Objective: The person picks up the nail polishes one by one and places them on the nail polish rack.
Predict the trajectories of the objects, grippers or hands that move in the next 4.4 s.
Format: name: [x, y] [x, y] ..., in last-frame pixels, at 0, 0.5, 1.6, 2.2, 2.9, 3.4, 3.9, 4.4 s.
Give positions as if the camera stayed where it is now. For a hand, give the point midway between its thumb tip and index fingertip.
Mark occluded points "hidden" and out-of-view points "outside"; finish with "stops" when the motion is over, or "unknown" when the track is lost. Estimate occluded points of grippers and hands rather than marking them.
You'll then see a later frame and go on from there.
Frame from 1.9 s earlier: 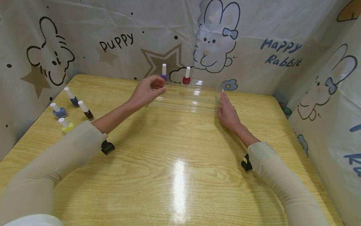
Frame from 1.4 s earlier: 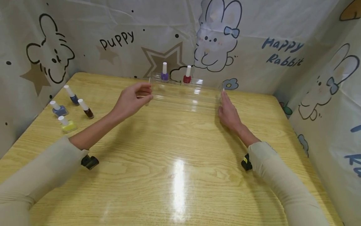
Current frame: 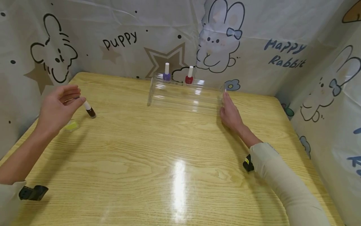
yellow nail polish bottle: [71, 125] [71, 125] [71, 125] [71, 125] [71, 123] [74, 121] [85, 114] [101, 107]
left hand: [86, 94] [74, 100] [71, 114] [74, 118] [75, 124] [77, 122] [88, 117] [104, 110]

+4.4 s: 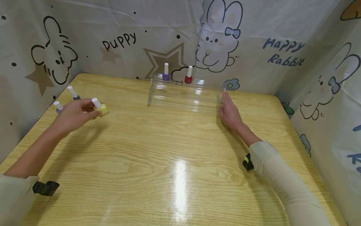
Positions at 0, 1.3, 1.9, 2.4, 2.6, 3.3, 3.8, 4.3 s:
yellow nail polish bottle: [100, 107] [147, 97] [173, 96] [193, 90] [200, 86] [211, 79] stops
left hand: [104, 111] [149, 100] [173, 99] [191, 94] [197, 91] [208, 82] stops

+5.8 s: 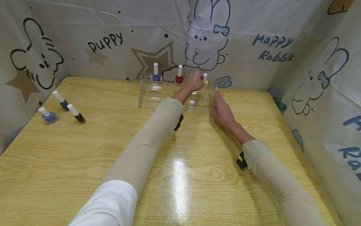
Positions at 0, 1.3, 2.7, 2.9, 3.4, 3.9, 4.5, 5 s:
left hand: [201, 85] [201, 80] [203, 80] [200, 82] [189, 89] [171, 93] [138, 93] [113, 92]

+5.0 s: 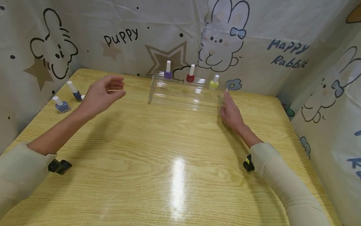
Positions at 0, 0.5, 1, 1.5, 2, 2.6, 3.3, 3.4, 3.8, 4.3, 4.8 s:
dark brown nail polish bottle: [83, 97] [83, 97] [83, 97] [83, 97] [83, 97] [83, 97] [89, 105] [89, 105] [90, 104] [98, 100] [110, 95]
left hand: [126, 86] [105, 83] [83, 90] [82, 98] [84, 101] [90, 103] [99, 106] [99, 106] [97, 106] [105, 102] [116, 96]

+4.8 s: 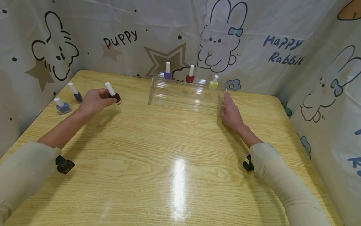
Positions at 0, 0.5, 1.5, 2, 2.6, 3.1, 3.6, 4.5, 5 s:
dark brown nail polish bottle: [114, 95] [131, 86] [156, 79] [164, 79] [164, 81] stops
left hand: [118, 97] [133, 90] [157, 83] [164, 82] [165, 83] [166, 84] stops

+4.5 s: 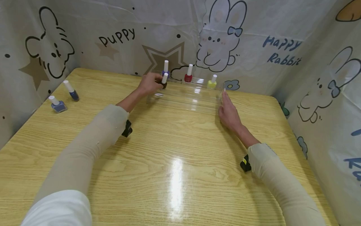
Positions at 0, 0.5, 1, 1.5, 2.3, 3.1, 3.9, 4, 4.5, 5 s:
left hand: [164, 85] [164, 85] [164, 85] [163, 84] [158, 82] [115, 75] [67, 79] [63, 79] [53, 86] [53, 92]

